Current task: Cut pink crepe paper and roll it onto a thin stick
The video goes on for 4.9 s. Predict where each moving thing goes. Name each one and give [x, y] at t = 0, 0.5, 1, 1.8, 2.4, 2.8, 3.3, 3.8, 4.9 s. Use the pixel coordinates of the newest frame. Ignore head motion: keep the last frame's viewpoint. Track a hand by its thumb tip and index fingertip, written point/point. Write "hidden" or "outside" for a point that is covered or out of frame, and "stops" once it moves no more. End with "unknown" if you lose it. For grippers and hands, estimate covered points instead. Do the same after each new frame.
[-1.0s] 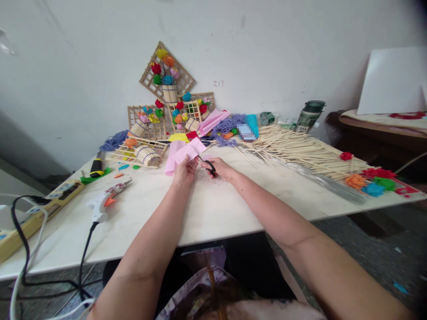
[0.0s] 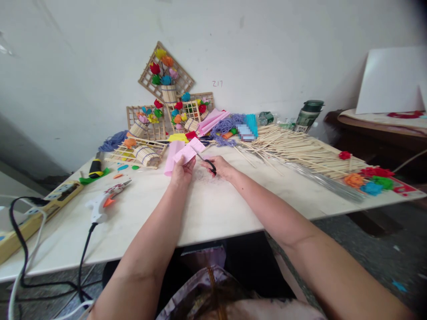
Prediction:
small pink crepe paper strip: [189, 151] [191, 153] [191, 153] [195, 156] [195, 156] [195, 157] [193, 154] stops
right hand: [199, 163]/[204, 167] [202, 159]/[204, 165] [201, 159]/[205, 165] [204, 156]/[205, 163] [205, 155]/[207, 162] [203, 157]/[208, 163] [205, 155]/[207, 162] [202, 162]/[204, 166] [200, 165]/[205, 170]

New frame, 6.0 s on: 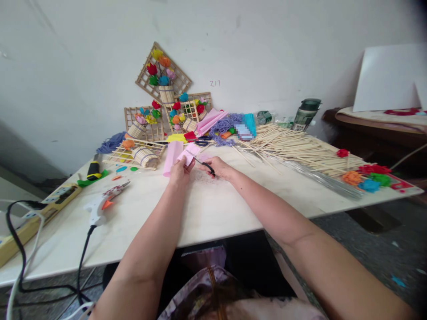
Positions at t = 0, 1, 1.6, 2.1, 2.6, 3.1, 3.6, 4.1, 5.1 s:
black-handled scissors: [204, 165] [205, 165] [205, 165] [205, 165] [206, 163] [207, 162] [214, 155] [214, 153] [225, 152]
small pink crepe paper strip: [189, 154] [191, 156] [191, 157] [193, 158] [195, 160] [196, 159] [195, 158] [206, 155] [206, 155]
right hand: [196, 167]/[204, 171] [198, 162]/[203, 168] [197, 164]/[204, 169] [198, 163]/[203, 168] [199, 160]/[203, 167] [197, 162]/[205, 167] [206, 156]/[211, 155] [209, 160]/[211, 154] [225, 153]/[226, 153]

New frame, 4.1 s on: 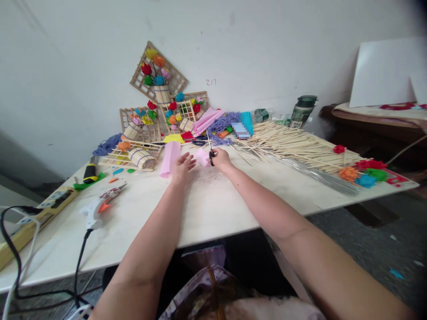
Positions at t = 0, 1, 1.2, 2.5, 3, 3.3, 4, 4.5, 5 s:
black-handled scissors: [211, 153] [223, 151] [223, 151] [223, 153] [223, 153] [223, 153] [221, 152] [225, 154] [225, 154]
large pink crepe paper sheet: [169, 159] [169, 159] [169, 159] [169, 159] [169, 159] [171, 157] [179, 155] [206, 144] [205, 152]
left hand: [193, 157]/[191, 155] [219, 167]/[212, 159] [218, 164]/[212, 156] [217, 165]/[211, 164] [202, 163]/[201, 157] [173, 172]/[176, 161] [173, 161]/[172, 156] [193, 157]/[190, 150] [196, 157]/[197, 155]
right hand: [207, 159]/[208, 154] [222, 153]/[224, 152] [222, 153]/[225, 151] [228, 154]/[226, 153] [227, 154]/[226, 152] [227, 153]/[226, 152] [221, 152]/[220, 152] [211, 147]/[209, 151] [209, 151]/[212, 154]

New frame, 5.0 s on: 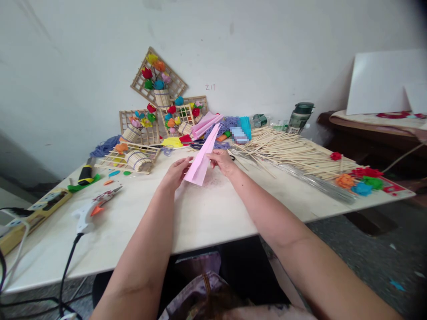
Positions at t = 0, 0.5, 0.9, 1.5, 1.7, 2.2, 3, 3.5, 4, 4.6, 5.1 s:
large pink crepe paper sheet: [202, 156] [202, 155] [199, 137] [187, 180] [185, 190] [186, 192] [182, 191] stops
left hand: [193, 161]/[194, 159] [197, 163]/[200, 165] [188, 164]/[188, 161] [171, 167]/[178, 166] [164, 172]/[173, 171] [189, 175]/[190, 168] [185, 173]/[182, 167] [183, 170]/[181, 165] [188, 157]/[187, 159] [186, 154]/[186, 152] [191, 154]/[191, 152]
right hand: [206, 155]/[208, 158] [207, 155]/[211, 159] [211, 152]/[211, 151] [195, 171]/[193, 173] [192, 185]/[188, 182] [191, 185]/[189, 177] [197, 171]/[197, 162] [194, 167]/[193, 161] [209, 150]/[206, 148] [216, 144]/[215, 145] [199, 147]/[199, 148]

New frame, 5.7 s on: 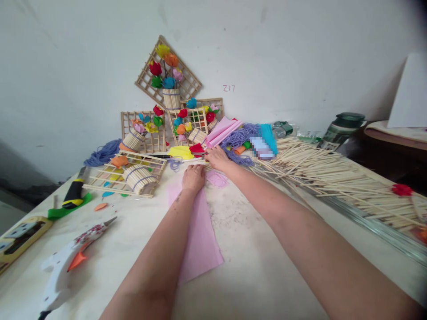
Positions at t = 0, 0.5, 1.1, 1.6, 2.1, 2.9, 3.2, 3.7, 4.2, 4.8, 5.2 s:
white pen: [194, 163] [194, 163] [194, 163] [194, 163] [194, 163] [194, 163] [187, 156] [179, 161] [179, 162] [180, 162] [186, 168]
small yellow disc: hidden hidden hidden hidden hidden hidden hidden hidden hidden [196, 157] [205, 178]
left hand: [204, 170]/[205, 168] [205, 171]/[205, 169] [204, 171]/[205, 167] [204, 171]/[206, 167] [204, 172]/[204, 166] [199, 171]/[202, 167] [190, 161]/[193, 164] [182, 159]/[183, 165] [180, 161]/[181, 165] [182, 162]/[182, 167] [188, 167]/[188, 171]
right hand: [208, 160]/[206, 161] [210, 159]/[205, 160] [211, 157]/[208, 159] [212, 153]/[209, 154] [203, 157]/[203, 158] [196, 157]/[196, 156] [199, 155]/[199, 152] [195, 159]/[196, 160] [196, 158]/[194, 158] [197, 160]/[195, 157] [204, 177]/[203, 179]

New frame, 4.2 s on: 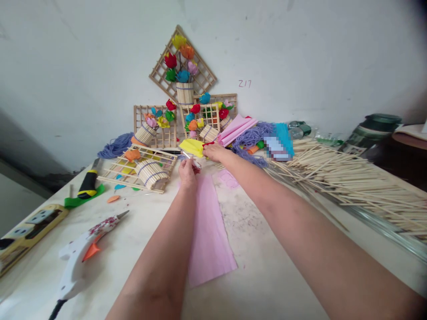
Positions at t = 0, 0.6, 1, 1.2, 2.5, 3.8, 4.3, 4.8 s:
white pen: [191, 159] [192, 160] [200, 169] [192, 179] [202, 208] [197, 203] [207, 206] [236, 196]
small yellow disc: hidden [208, 154] [219, 177] [216, 199] [232, 189] [222, 202] stops
left hand: [192, 158]/[193, 161] [194, 159]/[194, 164] [201, 165]/[201, 169] [193, 171]/[193, 176] [198, 191]/[200, 195] [195, 188]/[196, 191] [204, 189]/[205, 190] [221, 196]/[221, 194]
right hand: [207, 155]/[205, 155] [208, 157]/[206, 154] [216, 175]/[215, 177] [214, 194]/[214, 195] [230, 183]/[229, 181] [227, 190]/[223, 187] [220, 188]/[220, 195] [224, 193]/[229, 198]

